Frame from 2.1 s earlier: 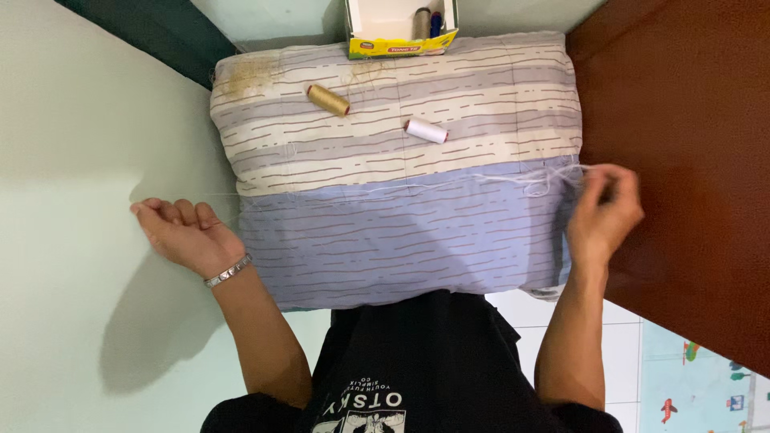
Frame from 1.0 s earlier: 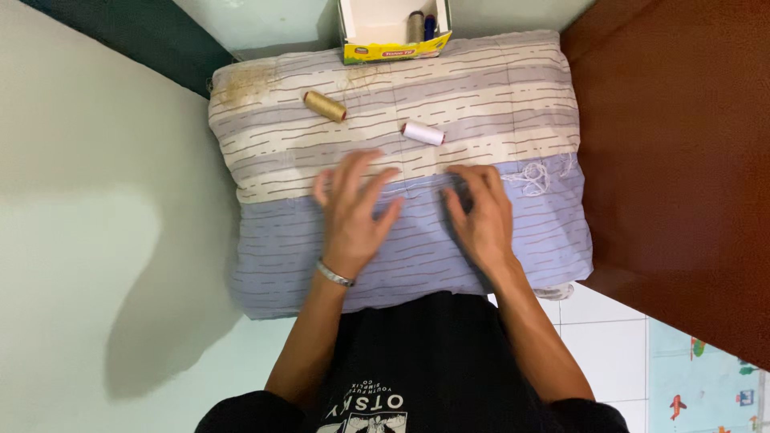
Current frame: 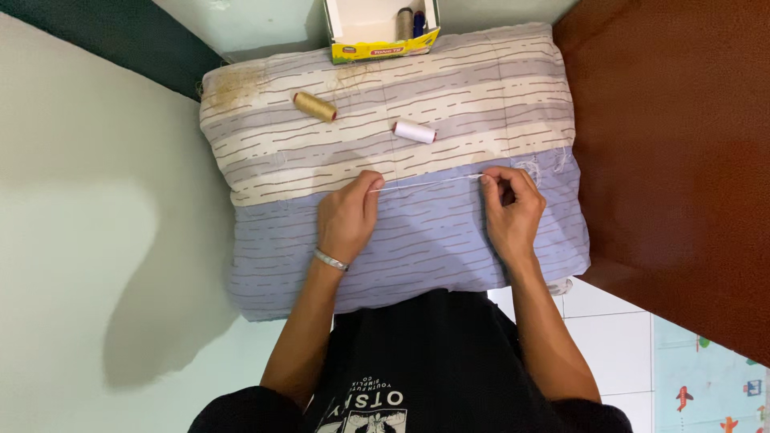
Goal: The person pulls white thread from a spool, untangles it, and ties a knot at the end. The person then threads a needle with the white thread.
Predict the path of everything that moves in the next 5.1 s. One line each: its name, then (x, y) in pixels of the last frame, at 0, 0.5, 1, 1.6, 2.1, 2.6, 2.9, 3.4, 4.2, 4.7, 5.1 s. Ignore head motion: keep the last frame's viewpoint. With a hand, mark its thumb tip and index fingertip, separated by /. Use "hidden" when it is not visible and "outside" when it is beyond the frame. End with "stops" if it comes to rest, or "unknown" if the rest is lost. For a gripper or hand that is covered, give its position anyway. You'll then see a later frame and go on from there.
loose white thread: (463, 178) (462, 177) (459, 175) (456, 186) (440, 186) (455, 185) (451, 185) (457, 193) (443, 192) (442, 199) (442, 186)
left hand: (380, 185)/(377, 186) (317, 177)/(321, 199) (285, 174)/(293, 195) (258, 178)/(268, 200) (229, 184)/(245, 205) (331, 190)/(315, 163) (378, 200)/(372, 167) (395, 200)/(391, 168) (379, 187)/(354, 215) (380, 188)/(361, 215) (360, 165)/(346, 194)
right hand: (484, 176)/(489, 173) (491, 173)/(494, 175) (497, 174)/(499, 176) (501, 175)/(503, 169) (560, 164)/(562, 160) (482, 179)/(496, 163) (449, 194)/(456, 172) (458, 196)/(460, 192) (466, 182)/(469, 181) (469, 177)/(471, 178) (475, 163)/(473, 166)

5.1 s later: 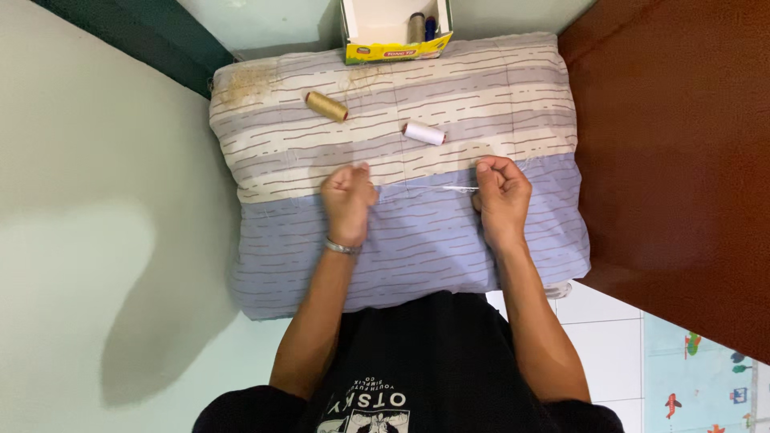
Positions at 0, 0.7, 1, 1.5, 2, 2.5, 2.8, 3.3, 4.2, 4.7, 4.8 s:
loose white thread: (448, 188) (466, 188) (463, 197) (459, 198) (436, 197) (425, 197) (428, 195) stops
left hand: (367, 165)/(352, 194) (336, 155)/(334, 184) (345, 156)/(342, 183) (353, 158)/(346, 185) (423, 203)/(419, 193) (418, 198)/(416, 189) stops
right hand: (481, 166)/(478, 169) (543, 169)/(543, 168) (527, 187)/(531, 181) (468, 202)/(469, 190) (444, 200)/(445, 196) (426, 202)/(427, 193) stops

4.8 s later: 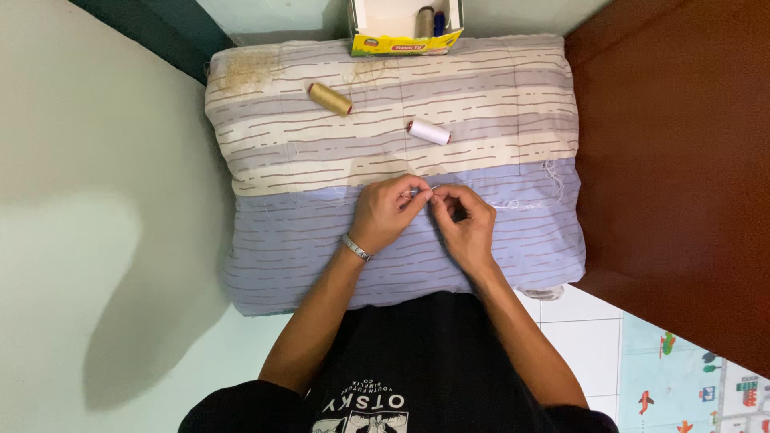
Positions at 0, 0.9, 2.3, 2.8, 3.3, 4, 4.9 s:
right hand: (433, 197)/(436, 192) (437, 194)/(438, 190) (439, 194)/(441, 192) (440, 195)/(442, 192) (441, 193)/(442, 190) (441, 195)/(445, 193) (470, 187)/(469, 188)

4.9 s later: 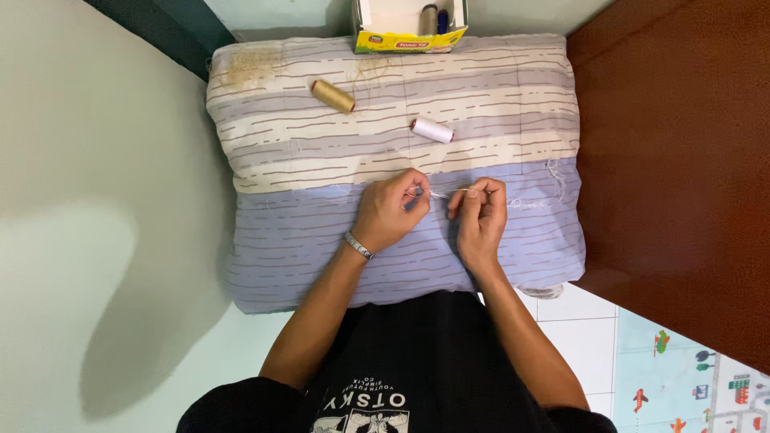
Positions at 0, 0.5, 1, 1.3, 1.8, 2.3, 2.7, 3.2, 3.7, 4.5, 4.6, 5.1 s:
right hand: (471, 188)/(471, 190) (466, 190)/(466, 193) (464, 190)/(465, 191) (468, 190)/(467, 191) (496, 181)/(493, 183) (433, 199)/(436, 188) (429, 200)/(436, 193) (439, 196)/(446, 196) stops

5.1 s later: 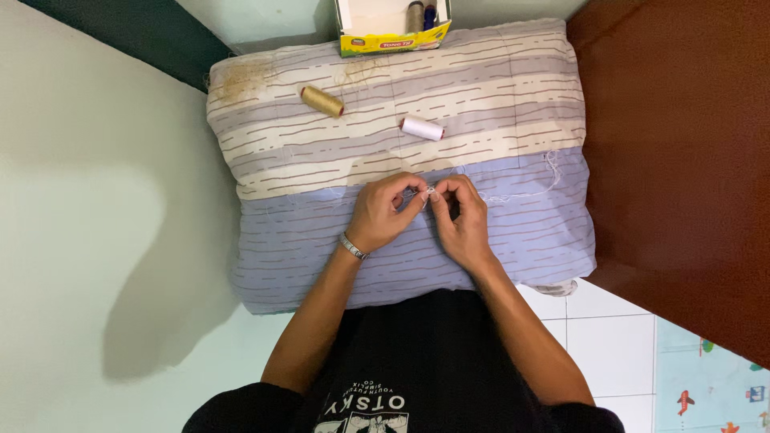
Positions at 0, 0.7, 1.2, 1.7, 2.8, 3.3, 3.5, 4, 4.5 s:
loose white thread: (431, 191) (422, 192) (424, 189) (451, 188) (420, 186) (453, 194) (454, 187) (447, 187) (455, 191)
left hand: (426, 195)/(423, 189) (406, 183)/(406, 183) (389, 176)/(391, 178) (424, 194)/(422, 192) (360, 159)/(378, 168) (420, 185)/(411, 196) (426, 192)/(413, 202) (429, 182)/(425, 187) (415, 172)/(416, 177)
right hand: (433, 193)/(438, 192) (433, 195)/(439, 193) (442, 191)/(445, 194) (487, 171)/(480, 177) (431, 201)/(435, 197) (518, 180)/(501, 202) (524, 176)/(501, 196) (489, 195)/(452, 150) (509, 189)/(486, 137)

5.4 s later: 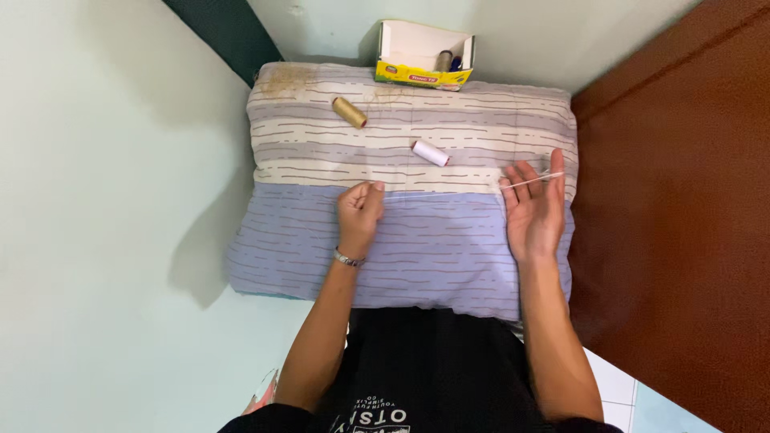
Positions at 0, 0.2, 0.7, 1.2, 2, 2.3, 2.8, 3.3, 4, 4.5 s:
loose white thread: (481, 192) (476, 191) (456, 185) (511, 183) (486, 189) (484, 192) (492, 190) (495, 198) (516, 192) (498, 214)
left hand: (379, 184)/(369, 211) (346, 183)/(339, 211) (239, 188)/(241, 221) (349, 190)/(329, 158) (446, 195)/(420, 214) (436, 194)/(414, 214) (389, 186)/(390, 195) (243, 183)/(241, 212) (302, 188)/(277, 161) (464, 196)/(472, 198)
right hand: (557, 178)/(558, 152) (536, 181)/(555, 154) (528, 187)/(542, 155) (522, 187)/(546, 159) (511, 185)/(518, 160) (515, 185)/(530, 162) (523, 178)/(593, 159) (550, 173)/(547, 164) (592, 188)/(587, 170) (584, 198)/(571, 181)

